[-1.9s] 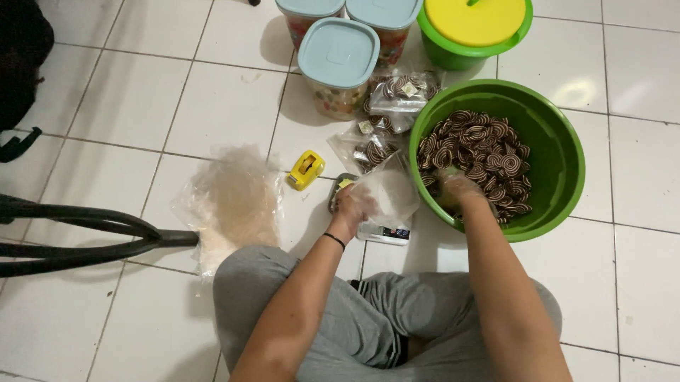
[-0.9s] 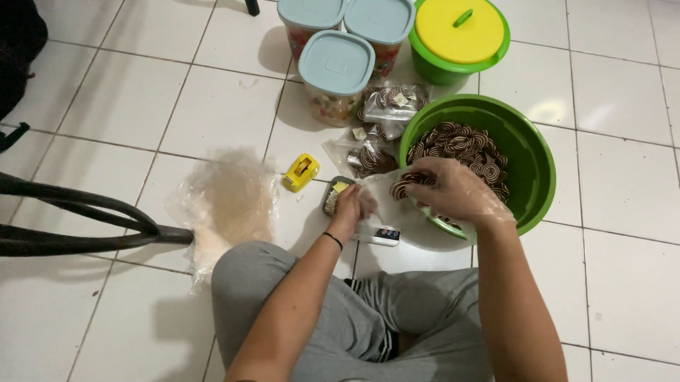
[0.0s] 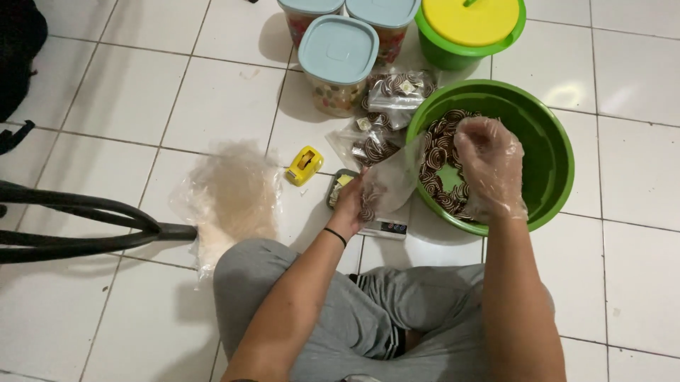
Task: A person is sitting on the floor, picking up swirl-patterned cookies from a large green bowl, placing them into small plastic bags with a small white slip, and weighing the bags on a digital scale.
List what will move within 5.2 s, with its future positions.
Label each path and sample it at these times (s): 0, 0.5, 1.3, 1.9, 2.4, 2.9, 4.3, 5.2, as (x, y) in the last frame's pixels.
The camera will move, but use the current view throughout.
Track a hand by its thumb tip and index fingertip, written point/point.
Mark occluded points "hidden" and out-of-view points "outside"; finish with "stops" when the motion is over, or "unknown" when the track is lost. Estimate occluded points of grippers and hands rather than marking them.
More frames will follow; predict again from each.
small clear plastic bag: (391, 180) (380, 176) (397, 180) (392, 172) (415, 176) (365, 165) (372, 166) (374, 183)
handful of swirl cookies: hidden (435, 192) (431, 163) (371, 185) hidden hidden hidden hidden
left hand: (365, 169)/(375, 180) (358, 171)/(362, 175) (365, 173)/(367, 181) (366, 167)/(364, 173) (387, 189)/(386, 171) (351, 173)/(353, 176) (357, 175)/(352, 172) (353, 177)/(352, 179)
right hand: (458, 140)/(462, 128) (436, 197)/(434, 187) (441, 160)/(443, 146) (439, 175)/(454, 163) (421, 171)/(421, 171) (415, 210)/(421, 186) (408, 196)/(423, 182) (375, 156)/(376, 150)

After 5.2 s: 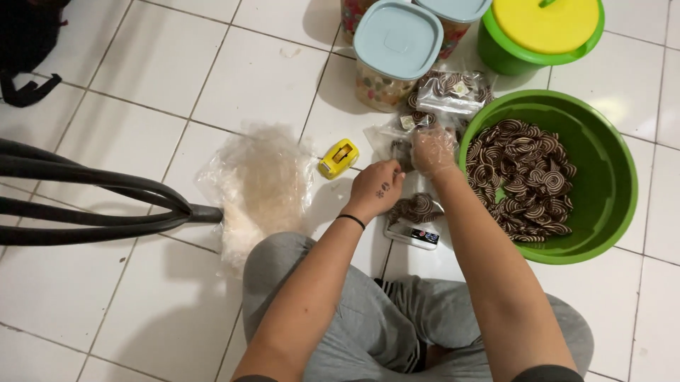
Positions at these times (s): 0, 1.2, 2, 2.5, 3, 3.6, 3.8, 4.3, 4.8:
small clear plastic bag: (414, 180) (451, 194) (453, 205) (446, 209) (451, 220) (439, 181) (440, 178) (456, 196) (406, 149)
left hand: (400, 173)/(396, 175) (430, 179)/(428, 174) (442, 198)/(442, 194) (420, 182)/(425, 185) (443, 208)/(445, 193) (402, 165)/(413, 164) (405, 161)/(418, 162) (436, 213)/(440, 179) (398, 150)/(400, 153)
right hand: (415, 150)/(416, 144) (481, 201)/(466, 192) (448, 205)/(455, 199) (479, 212)/(481, 205) (460, 219)/(465, 209) (523, 204)/(536, 203) (458, 211)/(482, 174) (477, 175)/(463, 184) (455, 207)/(465, 184)

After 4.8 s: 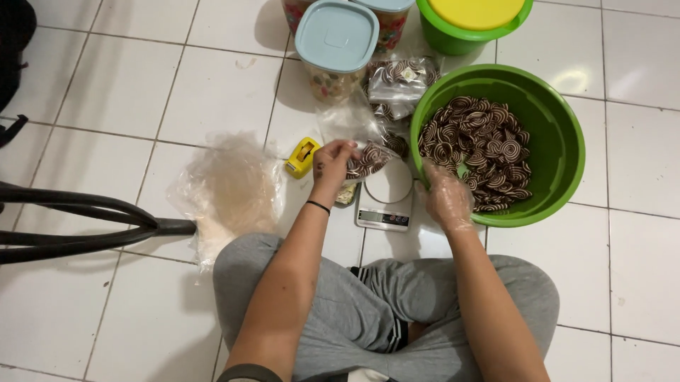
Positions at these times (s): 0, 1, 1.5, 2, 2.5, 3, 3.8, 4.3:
small clear plastic bag: (359, 140) (384, 179) (377, 175) (379, 169) (379, 169) (379, 169) (370, 185) (407, 161)
left hand: (354, 143)/(356, 145) (381, 164)/(376, 183) (370, 166)/(373, 172) (361, 142)/(340, 128) (346, 157)/(344, 154) (359, 160)/(356, 159) (357, 179)/(356, 175) (356, 155)/(335, 154)
right hand: (417, 189)/(423, 166) (405, 181)/(402, 183) (396, 187)/(405, 175) (409, 191)/(412, 186) (413, 188)/(418, 184) (407, 189)/(417, 182) (384, 199)/(395, 191) (400, 182)/(402, 172)

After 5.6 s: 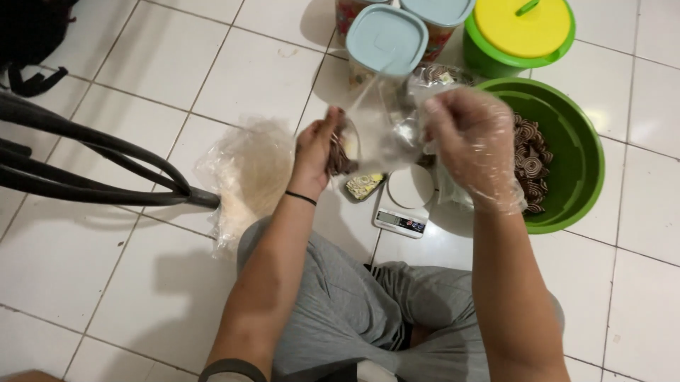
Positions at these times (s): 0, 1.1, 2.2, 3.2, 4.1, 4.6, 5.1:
small clear plastic bag: (374, 133) (344, 111) (392, 160) (393, 161) (423, 166) (419, 197) (415, 206)
small white slip: hidden (374, 173) (403, 158) (380, 172) (401, 200) (412, 214) hidden
left hand: (333, 105)/(337, 127) (301, 91)/(316, 114) (375, 129)/(376, 149) (376, 136)/(371, 139) (394, 153)/(369, 134) (407, 174)/(408, 189) (403, 176)/(401, 185)
right hand: (427, 101)/(424, 108) (372, 177)/(370, 175) (423, 148)/(415, 148) (425, 168)/(427, 153) (450, 173)/(447, 171) (452, 190)/(442, 193) (439, 194)/(426, 204)

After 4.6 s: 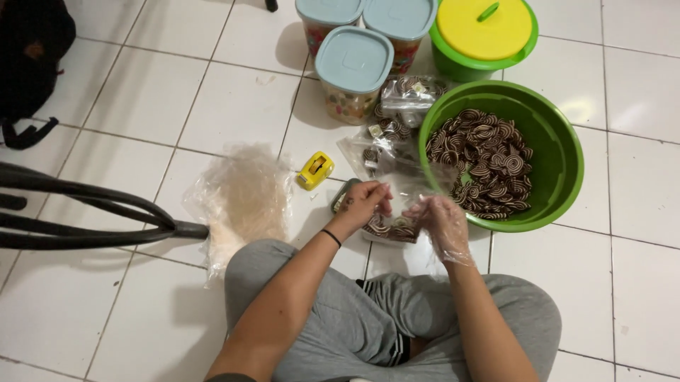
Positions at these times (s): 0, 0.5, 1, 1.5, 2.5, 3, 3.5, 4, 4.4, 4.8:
small clear plastic bag: (402, 207) (397, 215) (398, 221) (398, 213) (404, 196) (414, 187) (413, 194) (413, 200) (411, 203) (429, 196)
left hand: (388, 186)/(391, 199) (386, 188)/(385, 196) (374, 188)/(380, 205) (388, 191)/(377, 209) (377, 179)/(382, 181) (398, 196)/(396, 203) (387, 181)/(392, 189) (390, 185)/(396, 189) (387, 181)/(394, 187) (388, 209)/(390, 209)
right hand: (434, 197)/(426, 201) (423, 202)/(412, 213) (420, 217)/(413, 225) (413, 219)/(417, 217) (410, 216)/(415, 206) (440, 193)/(436, 195) (424, 207)/(427, 193) (430, 207)/(427, 198) (432, 199)/(433, 201) (449, 195)/(447, 198)

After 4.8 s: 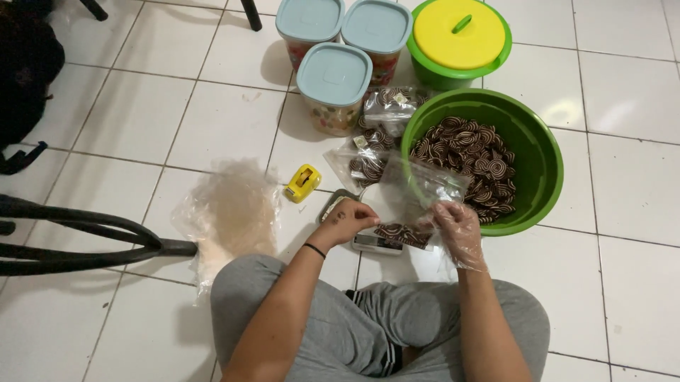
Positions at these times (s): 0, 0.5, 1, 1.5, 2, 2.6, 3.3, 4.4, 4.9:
small clear plastic bag: (414, 207) (396, 224) (392, 228) (394, 226) (392, 226) (385, 238) (386, 232) (389, 229) (388, 242)
left hand: (375, 222)/(377, 222) (376, 207)/(381, 205) (372, 207)/(382, 202) (367, 212)/(379, 205) (375, 212)/(379, 201) (382, 220)/(389, 218) (373, 212)/(380, 209) (368, 214)/(373, 206) (379, 224)/(384, 223)
right hand: (432, 205)/(432, 208) (416, 213)/(414, 210) (416, 217)/(412, 210) (428, 216)/(420, 211) (417, 217)/(419, 208) (403, 232)/(402, 224) (411, 227)/(413, 221) (419, 224)/(422, 213) (397, 234)/(398, 231)

